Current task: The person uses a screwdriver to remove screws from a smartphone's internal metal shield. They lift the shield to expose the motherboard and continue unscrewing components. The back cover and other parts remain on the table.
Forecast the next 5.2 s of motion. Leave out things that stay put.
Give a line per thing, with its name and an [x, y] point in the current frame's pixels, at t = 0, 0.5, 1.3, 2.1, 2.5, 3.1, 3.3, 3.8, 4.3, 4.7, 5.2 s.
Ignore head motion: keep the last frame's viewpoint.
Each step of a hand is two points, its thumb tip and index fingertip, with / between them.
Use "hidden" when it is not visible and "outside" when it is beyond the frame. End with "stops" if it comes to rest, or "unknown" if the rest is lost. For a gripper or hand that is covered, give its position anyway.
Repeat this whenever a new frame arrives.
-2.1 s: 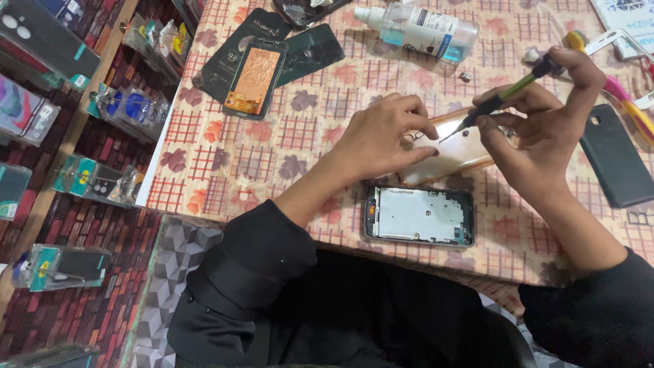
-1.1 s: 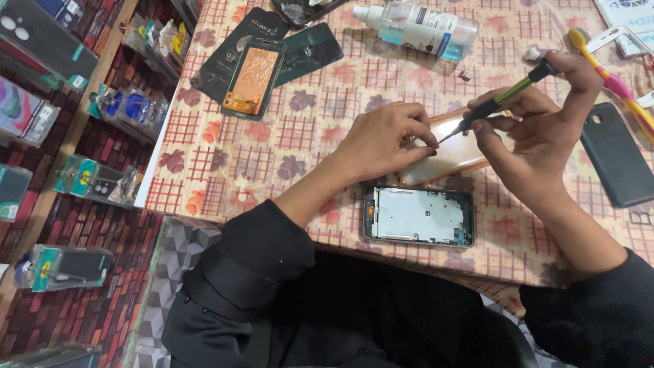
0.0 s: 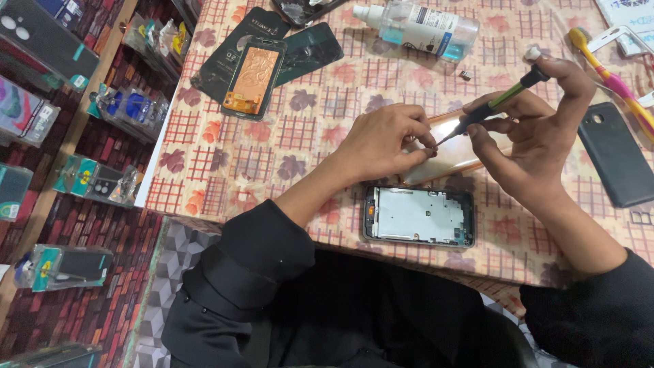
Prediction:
green and black precision screwdriver: [493, 105] [493, 107] [470, 162] [457, 178] [459, 193] [463, 175] [459, 182] [456, 182] [460, 175] [458, 172] [476, 154]
left hand: [421, 155]/[427, 150] [420, 160]/[433, 146] [415, 196]/[412, 182] [416, 196]/[414, 180] [416, 197]/[415, 182] [416, 196]/[415, 182] [419, 196]/[416, 177] [417, 197]/[415, 181] stops
right hand: [476, 125]/[537, 71] [479, 127]/[543, 70] [470, 183]/[501, 123] [462, 199]/[479, 150] [476, 202]/[479, 179] [448, 199]/[497, 144] [472, 204]/[488, 168] [462, 208]/[483, 166] [444, 202]/[492, 150] [455, 192]/[483, 141] [470, 170]/[515, 120]

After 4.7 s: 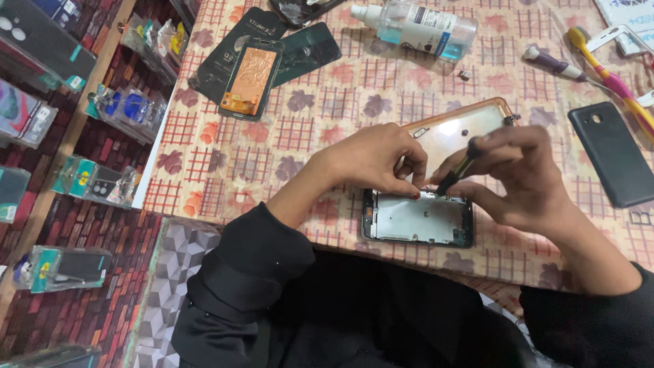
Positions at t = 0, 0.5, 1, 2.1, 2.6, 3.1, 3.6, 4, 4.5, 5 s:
green and black precision screwdriver: [457, 172] [475, 153] [468, 153] [467, 153] [466, 153] [462, 167] [466, 170] [467, 165] [458, 175] [461, 169]
left hand: [414, 197]/[412, 182] [416, 196]/[415, 182] [413, 195]/[415, 187] [413, 194]/[415, 186] [414, 195]/[416, 187] [416, 196]/[415, 183] [414, 194]/[415, 182] [413, 196]/[414, 182] [410, 214]/[408, 190] [407, 217]/[403, 192]
right hand: [454, 191]/[482, 140] [469, 169]/[513, 119] [463, 168]/[503, 120] [462, 170]/[500, 121] [461, 171]/[500, 121] [452, 184]/[499, 138] [456, 189]/[509, 151] [450, 182]/[508, 141] [455, 194]/[494, 154] [460, 182]/[493, 141]

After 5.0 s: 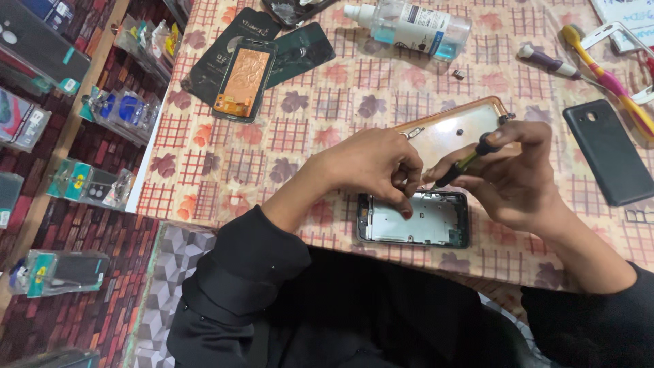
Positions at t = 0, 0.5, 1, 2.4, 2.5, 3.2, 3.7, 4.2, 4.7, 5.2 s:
green and black precision screwdriver: [458, 170] [459, 171] [458, 174] [435, 182] [434, 182] [429, 190] [428, 190] [432, 200] [420, 203] [428, 208]
opened smartphone with metal shield: [413, 220] [415, 218] [413, 221] [420, 220] [423, 220] stops
left hand: [405, 217]/[400, 193] [415, 197]/[416, 187] [419, 199]/[421, 190] [398, 213]/[401, 201] [393, 217]/[400, 203] [385, 220]/[391, 204] [385, 252]/[387, 237] [392, 247]/[391, 239] [389, 247]/[393, 240] [386, 241]/[396, 238]
right hand: [457, 182]/[489, 141] [458, 195]/[497, 147] [454, 199]/[493, 156] [433, 204]/[472, 153] [431, 204]/[466, 154] [427, 212]/[461, 171] [421, 212]/[464, 162] [416, 221]/[448, 165] [405, 232]/[420, 174] [412, 231]/[446, 186]

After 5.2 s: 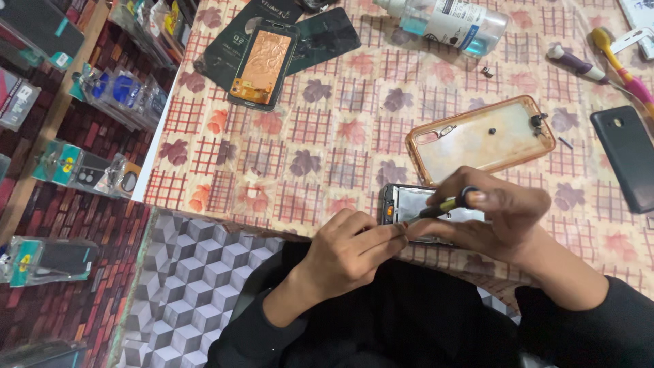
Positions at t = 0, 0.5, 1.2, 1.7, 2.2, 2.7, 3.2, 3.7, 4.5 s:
green and black precision screwdriver: [442, 208] [468, 165] [452, 181] [453, 180] [451, 182] [455, 179] [450, 181] [450, 182] [485, 122]
left hand: [393, 239]/[404, 236] [390, 245]/[397, 239] [390, 246]/[392, 241] [389, 245]/[392, 240] [390, 246]/[392, 242] [391, 245]/[393, 240] [391, 245]/[392, 241] [391, 244]/[393, 240] [381, 211]/[390, 204]
right hand: [422, 229]/[465, 186] [467, 162]/[518, 123] [450, 186]/[498, 147] [450, 183]/[501, 145] [448, 188]/[498, 151] [452, 184]/[506, 144] [449, 186]/[499, 149] [447, 185]/[496, 146] [487, 116]/[540, 84]

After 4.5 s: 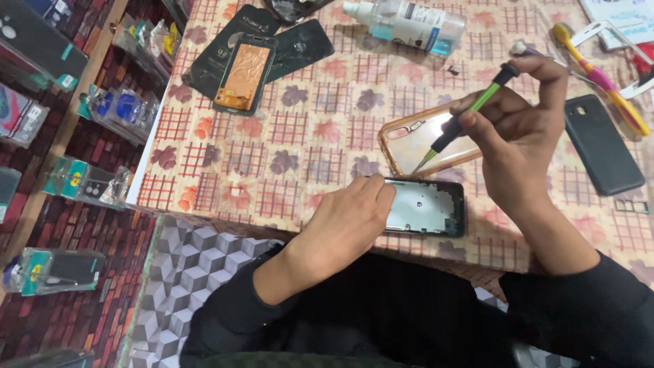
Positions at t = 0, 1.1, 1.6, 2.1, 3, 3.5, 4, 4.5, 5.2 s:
green and black precision screwdriver: [464, 119] [440, 117] [460, 103] [465, 113] [499, 87] [461, 121] [463, 150] [452, 178] [466, 185]
left hand: [371, 210]/[378, 203] [372, 205]/[372, 194] [395, 156]/[399, 144] [412, 173]/[412, 165] [395, 147]/[397, 134] [418, 228]/[410, 192] [418, 228]/[408, 187] [403, 238]/[410, 189] [405, 240]/[406, 197]
right hand: [465, 113]/[512, 79] [438, 113]/[476, 76] [464, 98]/[517, 63] [459, 108]/[508, 75] [498, 90]/[554, 53] [457, 115]/[500, 76] [456, 154]/[499, 112] [453, 186]/[482, 137] [464, 203]/[496, 161]

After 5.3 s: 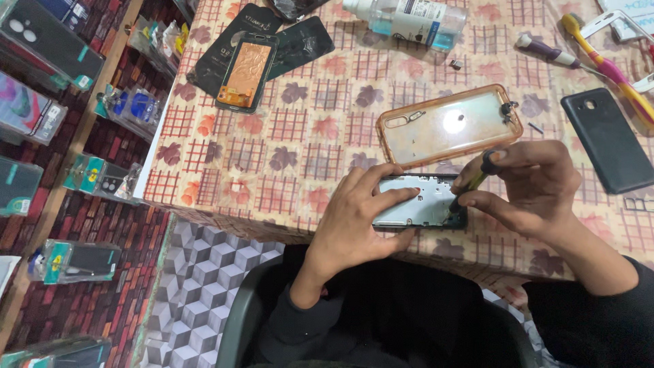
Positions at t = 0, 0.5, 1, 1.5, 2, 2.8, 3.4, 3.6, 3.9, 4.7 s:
green and black precision screwdriver: [471, 184] [467, 198] [475, 210] [473, 201] [467, 195] [462, 193] [467, 196] [466, 190] [500, 140] [502, 133]
opened smartphone with metal shield: [417, 201] [415, 201] [415, 200] [414, 200] [413, 200] [408, 199] [405, 198] [404, 197] [404, 197] [410, 197]
left hand: [410, 236]/[412, 193] [408, 236]/[410, 194] [409, 236]/[412, 193] [408, 236]/[420, 220] [428, 233]/[423, 221] [428, 223]/[430, 212] [432, 224]/[435, 209] [433, 227]/[437, 202] [430, 215]/[429, 204] [371, 153]/[383, 141]
right hand: [470, 201]/[500, 159] [465, 216]/[483, 179] [489, 216]/[510, 194] [493, 209]/[503, 186] [481, 206]/[491, 172] [476, 209]/[488, 170] [472, 211]/[495, 176] [480, 201]/[503, 162] [502, 148]/[550, 104] [503, 139]/[553, 98]

